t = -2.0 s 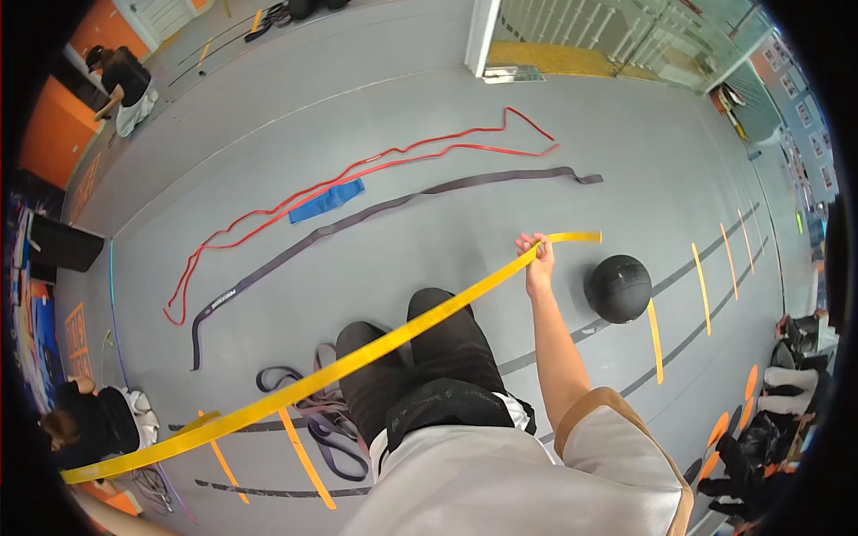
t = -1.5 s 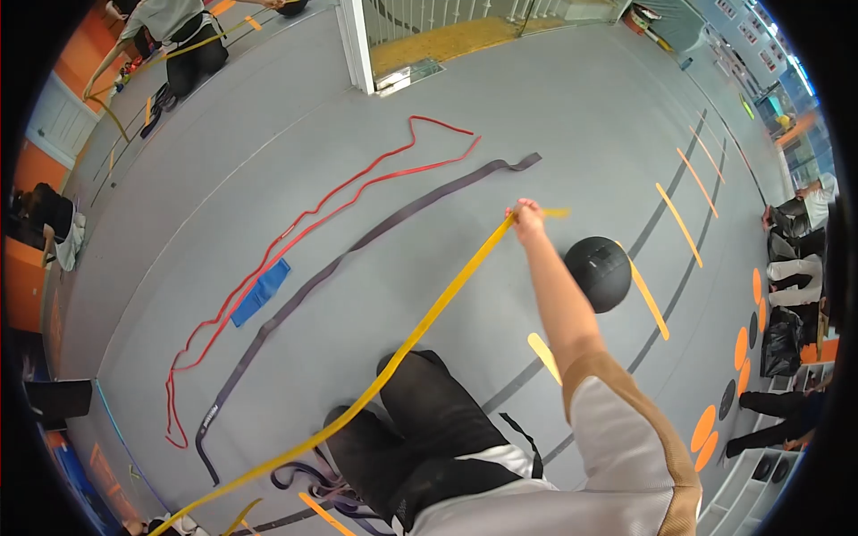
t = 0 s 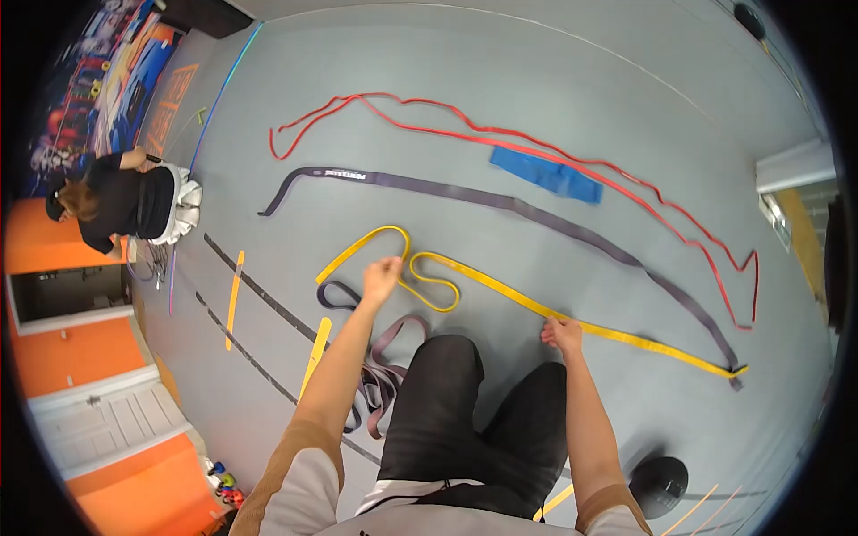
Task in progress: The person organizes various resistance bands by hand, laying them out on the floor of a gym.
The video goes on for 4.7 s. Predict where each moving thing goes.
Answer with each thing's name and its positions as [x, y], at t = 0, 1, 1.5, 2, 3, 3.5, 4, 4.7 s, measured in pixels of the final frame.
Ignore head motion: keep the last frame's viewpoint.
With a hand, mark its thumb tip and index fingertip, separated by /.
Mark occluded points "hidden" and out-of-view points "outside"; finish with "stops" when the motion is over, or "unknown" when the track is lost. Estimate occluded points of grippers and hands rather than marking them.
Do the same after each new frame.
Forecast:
yellow resistance band: [489, 281] [411, 251] [422, 266] [417, 232] [397, 259] [414, 256] stops
dark purple resistance band: [516, 205] [516, 205] [516, 205] [436, 196] [431, 189] [431, 189] [442, 200] [521, 209]
left hand: [403, 261]/[400, 264] [225, 202]/[228, 203] [293, 176]/[295, 194] [276, 140]/[281, 146] [237, 169]/[238, 179] [320, 126]/[311, 134] [310, 136]/[303, 129] [313, 174]/[287, 172]
right hand: [548, 320]/[548, 326] [610, 254]/[600, 259] [462, 279]/[469, 293] stops

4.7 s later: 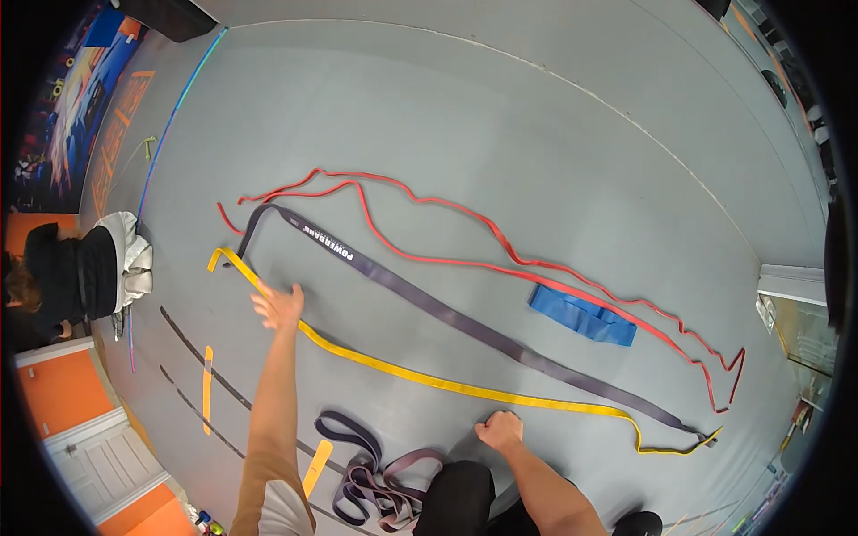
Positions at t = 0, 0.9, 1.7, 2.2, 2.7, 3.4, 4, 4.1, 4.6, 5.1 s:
yellow resistance band: [436, 383] [482, 348] [548, 354] stops
mauve resistance band: [399, 485] [397, 474] [387, 494] outside hidden hidden outside outside outside outside
left hand: [293, 288]/[259, 283] [427, 472]/[425, 459] [392, 510]/[381, 505] unknown
right hand: [484, 426]/[492, 430] [608, 425]/[593, 431] [559, 530]/[559, 523] outside unknown

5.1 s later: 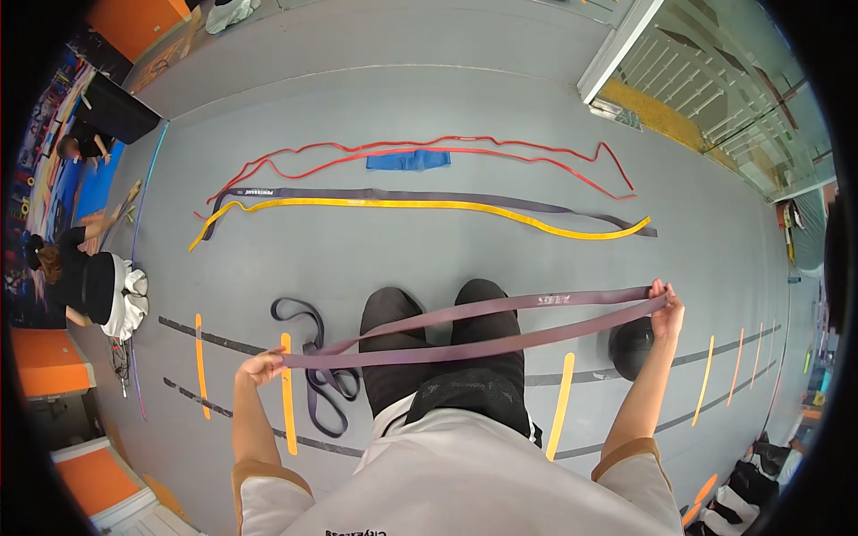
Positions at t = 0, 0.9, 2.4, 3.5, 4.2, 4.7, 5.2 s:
mauve resistance band: [469, 348] [457, 332] [412, 222] [424, 225] [409, 213] stops
dark purple resistance band: [322, 375] [322, 375] [322, 375] [322, 375] [322, 375] [322, 375] [320, 348]
left hand: [280, 359]/[284, 349] [269, 368]/[273, 361] [271, 229]/[267, 224] [376, 186]/[368, 168] [286, 207]/[292, 211] [290, 326]/[279, 340] [331, 327]/[318, 326]
right hand: [670, 291]/[665, 284] [670, 296]/[666, 290] [584, 234]/[579, 230] [554, 213]/[557, 219] [565, 227]/[567, 219] [551, 312]/[555, 304] [539, 342]/[534, 341]

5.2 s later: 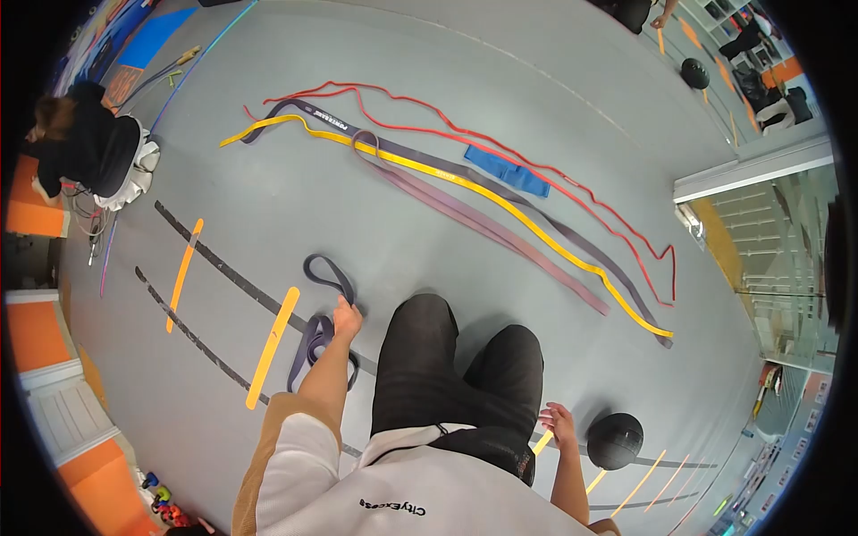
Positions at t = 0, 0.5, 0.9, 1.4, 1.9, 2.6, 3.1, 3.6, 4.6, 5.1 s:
dark purple resistance band: [330, 322] [488, 406] [588, 490] [686, 471] [593, 388] [484, 293] [458, 240] [445, 258] [455, 242] [454, 259]
left hand: [353, 307]/[338, 298] [481, 418]/[499, 387] [498, 386]/[488, 385] [428, 347]/[424, 335] [339, 340]/[339, 337] [318, 235]/[310, 236] [329, 185]/[303, 183] [355, 152]/[347, 142] [307, 186]/[300, 179] [299, 170]/[303, 171]
right hand: [552, 409]/[546, 406] [489, 402]/[460, 388] unknown

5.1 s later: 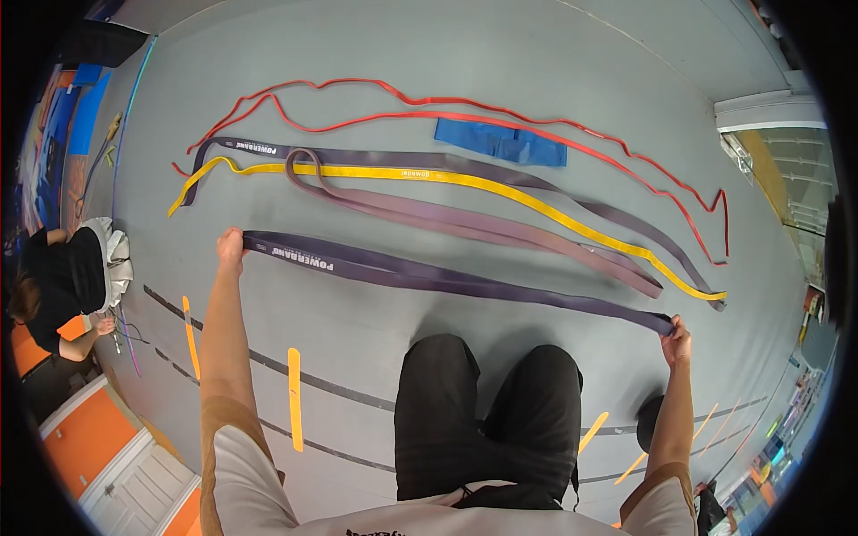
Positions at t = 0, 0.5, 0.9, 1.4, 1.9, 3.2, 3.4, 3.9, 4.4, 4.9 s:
dark purple resistance band: [456, 281] [458, 250] [461, 241] [485, 238] stops
left hand: [239, 233]/[243, 232] [240, 221]/[244, 221] [261, 215]/[253, 209] [376, 366]/[373, 356] [392, 493]/[395, 487] [476, 436]/[477, 428] [467, 431]/[459, 404] [471, 427]/[459, 404] [467, 431]/[454, 407] [461, 415]/[446, 390]
right hand: [669, 329]/[676, 321] [668, 297]/[670, 299] [649, 302]/[656, 297] [592, 360]/[585, 362] [560, 403]/[550, 398] [558, 446]/[553, 443] [554, 449]/[548, 446] [576, 425]/[571, 421] unknown

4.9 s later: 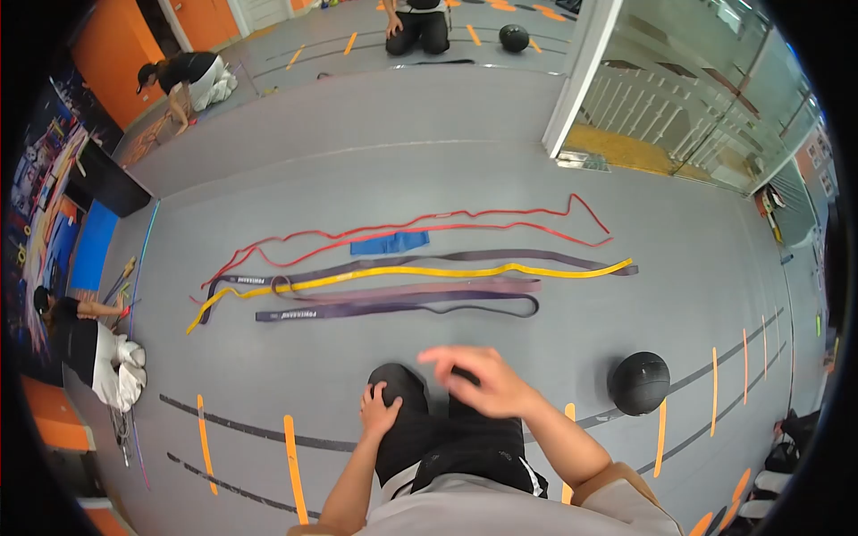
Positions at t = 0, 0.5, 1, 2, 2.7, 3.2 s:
thin red resistance band: [391, 229] [391, 229] [391, 229] [389, 238] [394, 250] [391, 283]
short blue loop band: [389, 243] [389, 243] [389, 243] [393, 244] [392, 254] [392, 269]
left hand: [399, 401]/[384, 386] [421, 342]/[415, 331] [415, 307]/[426, 280] [403, 243]/[395, 221] [411, 278]/[405, 241] [404, 303]/[404, 261]
right hand: [448, 381]/[431, 365] [461, 385]/[476, 353] [459, 368]/[473, 342] stops

